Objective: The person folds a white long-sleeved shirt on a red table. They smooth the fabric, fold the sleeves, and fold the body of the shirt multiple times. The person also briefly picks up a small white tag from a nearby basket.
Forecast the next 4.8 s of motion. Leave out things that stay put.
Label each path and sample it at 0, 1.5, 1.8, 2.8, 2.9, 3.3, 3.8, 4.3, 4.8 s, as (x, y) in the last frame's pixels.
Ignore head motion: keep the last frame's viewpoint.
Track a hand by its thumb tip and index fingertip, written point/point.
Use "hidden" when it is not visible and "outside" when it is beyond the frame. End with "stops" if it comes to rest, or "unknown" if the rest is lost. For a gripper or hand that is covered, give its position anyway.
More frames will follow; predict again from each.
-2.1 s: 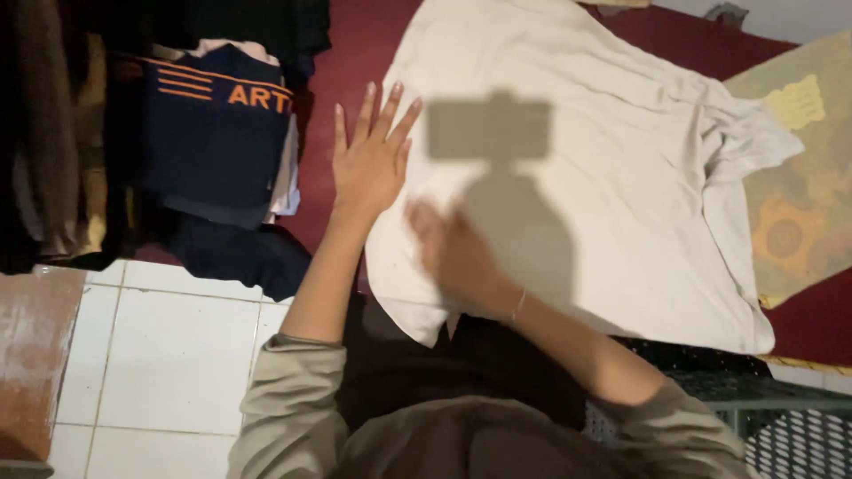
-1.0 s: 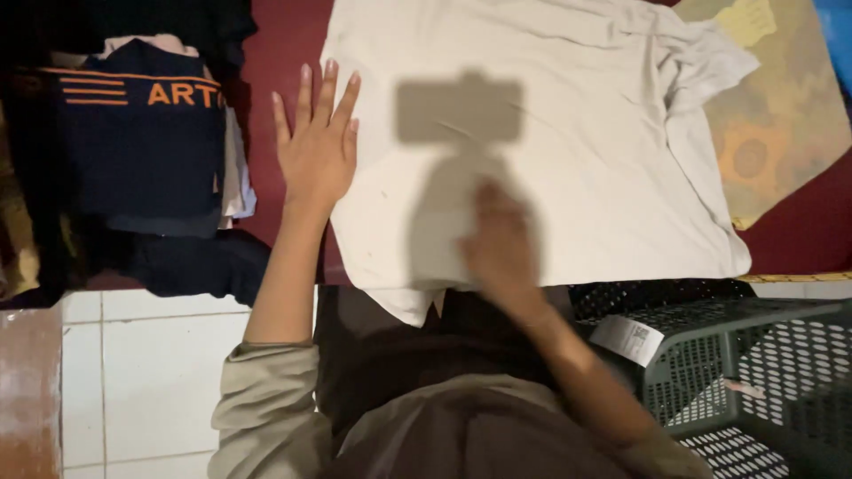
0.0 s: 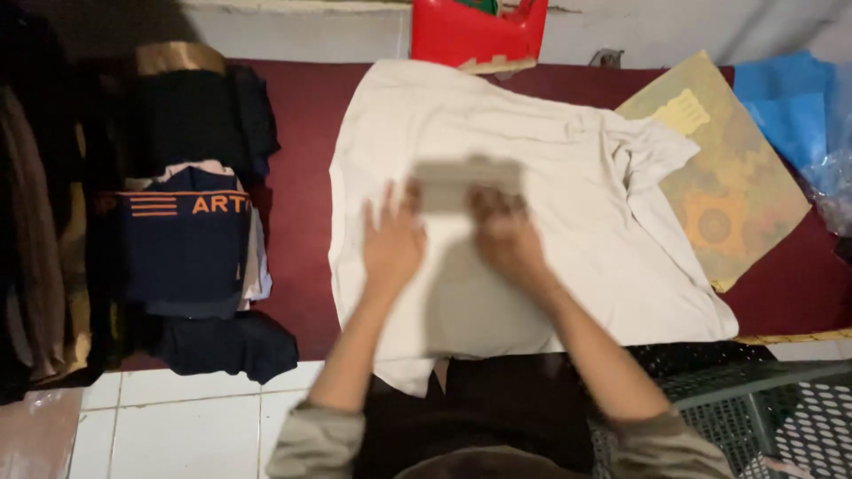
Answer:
white shirt: (506, 226) (506, 226) (506, 226) (506, 226) (506, 226) (467, 206) (449, 215) (409, 195) (404, 179)
left hand: (419, 225)/(410, 186) (406, 144)/(362, 97) (418, 174)/(367, 130) (387, 312)/(343, 275) (354, 316)/(304, 288) (342, 331)/(320, 332) (320, 330)/(324, 336) (371, 293)/(339, 252) (387, 278)/(344, 224)
right hand: (477, 236)/(475, 196) (519, 163)/(543, 126) (520, 168)/(542, 128) (531, 315)/(531, 268) (588, 297)/(601, 253) (704, 298)/(737, 292) (682, 248)/(709, 235) (378, 240)/(379, 231) (383, 244)/(371, 236)

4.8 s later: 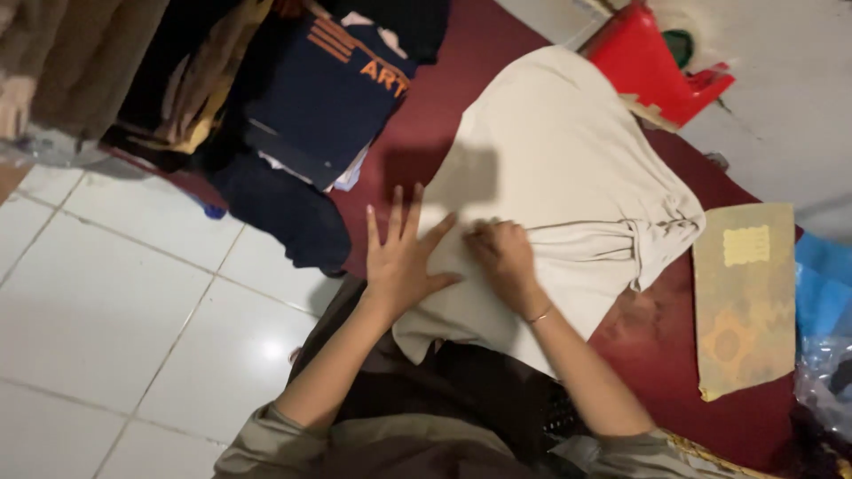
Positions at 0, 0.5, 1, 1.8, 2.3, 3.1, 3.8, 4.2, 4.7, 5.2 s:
white shirt: (546, 213) (547, 203) (569, 208) (571, 214) (574, 210) (622, 302) outside (699, 251) (609, 273) (578, 293)
left hand: (459, 281)/(455, 213) (463, 282)/(457, 214) (464, 282)/(461, 211) (460, 290)/(424, 204) (468, 287)/(431, 204) (389, 262)/(387, 249) unknown
right hand: (472, 249)/(469, 237) (486, 224)/(487, 222) (476, 242)/(477, 228) (465, 214)/(464, 211) (487, 159)/(478, 142) (810, 435)/(793, 424) outside outside/(838, 471) outside/(714, 454) (664, 467)/(659, 462)

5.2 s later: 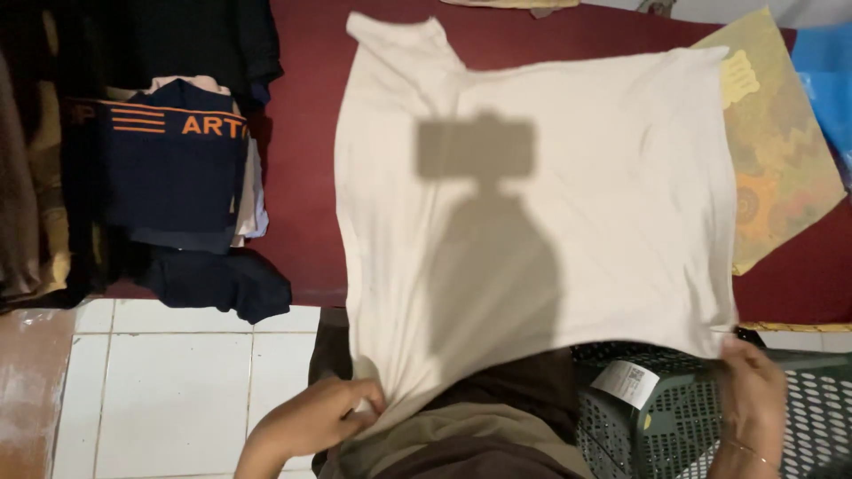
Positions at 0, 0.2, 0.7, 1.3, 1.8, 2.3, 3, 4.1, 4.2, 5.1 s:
white shirt: (526, 213) (528, 223) (467, 203) (449, 192) (445, 190) stops
left hand: (373, 415)/(380, 404) (353, 352)/(356, 335) (325, 179)/(287, 143) (351, 218)/(317, 152) (349, 216)/(313, 149) (351, 214)/(309, 146) (353, 218)/(309, 146) (346, 189)/(311, 130) (348, 191)/(311, 131) (349, 193)/(304, 125)
right hand: (728, 341)/(722, 336) (788, 354)/(792, 361) (526, 139)/(518, 129) (339, 194)/(324, 182) (320, 200)/(310, 185) (320, 192)/(314, 181) (319, 175)/(317, 162) (325, 164)/(321, 154) (329, 131)/(329, 128) (310, 117)/(321, 119)

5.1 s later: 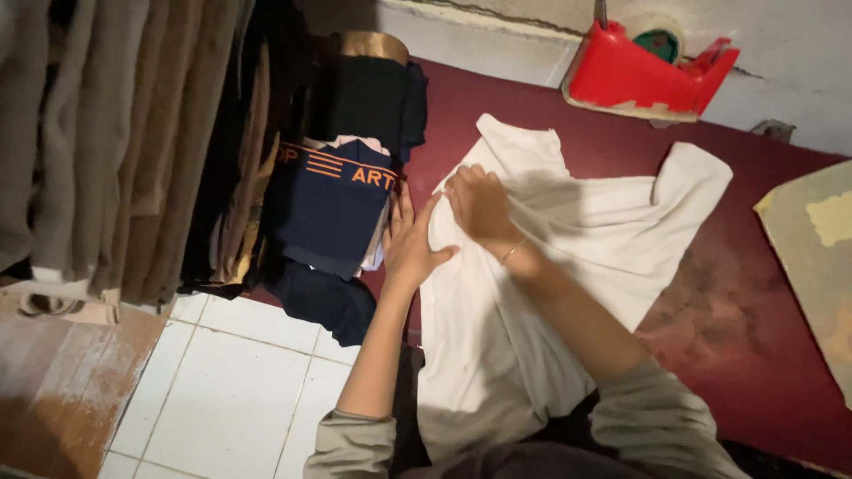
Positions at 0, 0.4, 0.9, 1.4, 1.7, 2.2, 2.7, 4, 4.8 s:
white shirt: (546, 275) (549, 277) (547, 277) (544, 279) (541, 277) (589, 313) (601, 321) (610, 266) (568, 257)
left hand: (458, 257)/(437, 196) (454, 257)/(435, 195) (457, 255)/(435, 195) (456, 260)/(439, 192) (455, 247)/(438, 195) (448, 236)/(452, 207) (495, 142)/(482, 133) (484, 392)/(449, 350) (503, 337)/(481, 268)
right hand: (447, 191)/(454, 194) (444, 205)/(443, 201) (445, 193)/(453, 194) (444, 244)/(444, 242) (557, 205)/(561, 209) outside (767, 272)/(787, 276) outside (494, 303)/(495, 297)

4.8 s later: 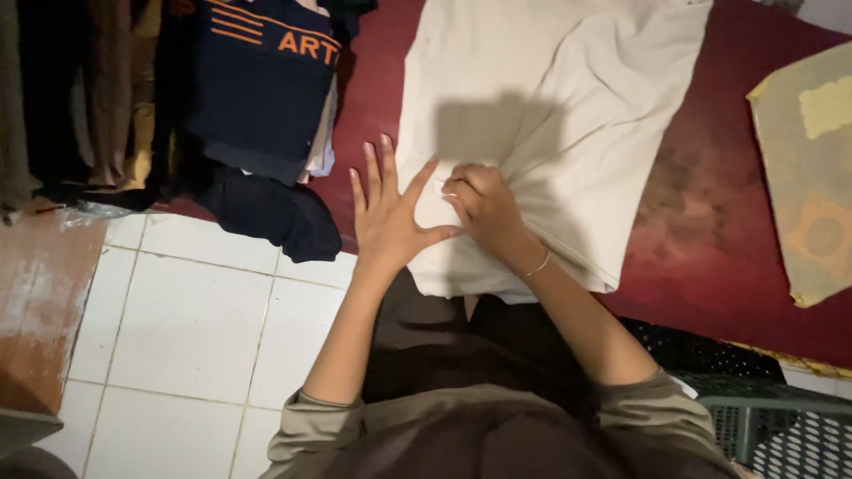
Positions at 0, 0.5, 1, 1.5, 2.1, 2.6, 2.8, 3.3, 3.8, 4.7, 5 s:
left hand: (457, 235)/(433, 156) (458, 235)/(433, 156) (455, 239)/(431, 157) (455, 236)/(427, 152) (487, 190)/(481, 127) (444, 125)/(457, 84) (442, 121)/(457, 80) (442, 126)/(458, 84) stops
right hand: (447, 197)/(447, 189) (471, 180)/(465, 171) (476, 181)/(470, 175) (529, 136)/(526, 132) (575, 151)/(580, 144) (432, 238)/(427, 234) (455, 236)/(451, 235) (453, 254)/(450, 249) (422, 215)/(421, 213) (409, 206)/(406, 204) (409, 228)/(409, 227)

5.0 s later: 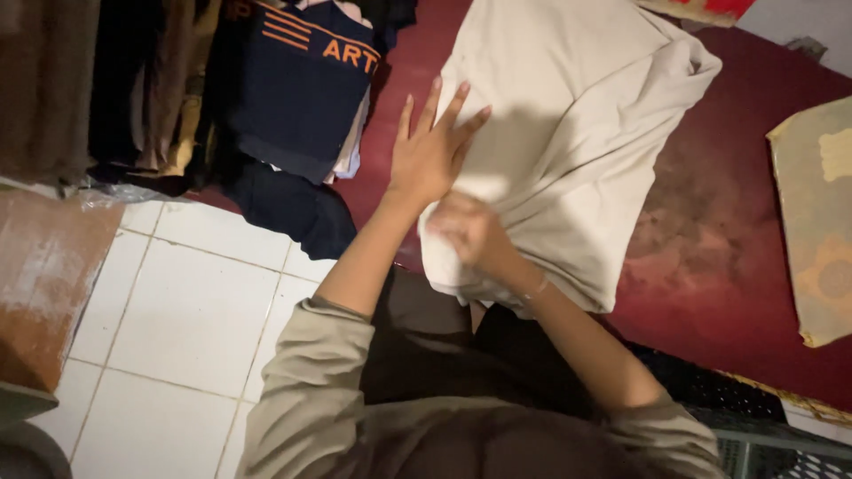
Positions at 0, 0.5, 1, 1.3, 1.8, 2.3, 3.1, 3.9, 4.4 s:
white shirt: (556, 153) (555, 149) (549, 148) (548, 151) (549, 161) (542, 160) (549, 163) (540, 167) (541, 169)
left hand: (466, 140)/(490, 107) (467, 138)/(490, 104) (465, 140)/(487, 109) (466, 138)/(487, 106) (453, 282)/(463, 209) (451, 279)/(458, 202) (441, 259)/(442, 240) (427, 254)/(433, 242) (424, 252)/(433, 241)
right hand: (431, 237)/(431, 236) (431, 254)/(430, 251) (432, 234)/(430, 233) (449, 273)/(452, 264) (467, 270)/(466, 256) (459, 258)/(461, 249) (486, 260)/(475, 248) (478, 271)/(473, 253) (478, 257)/(475, 252)

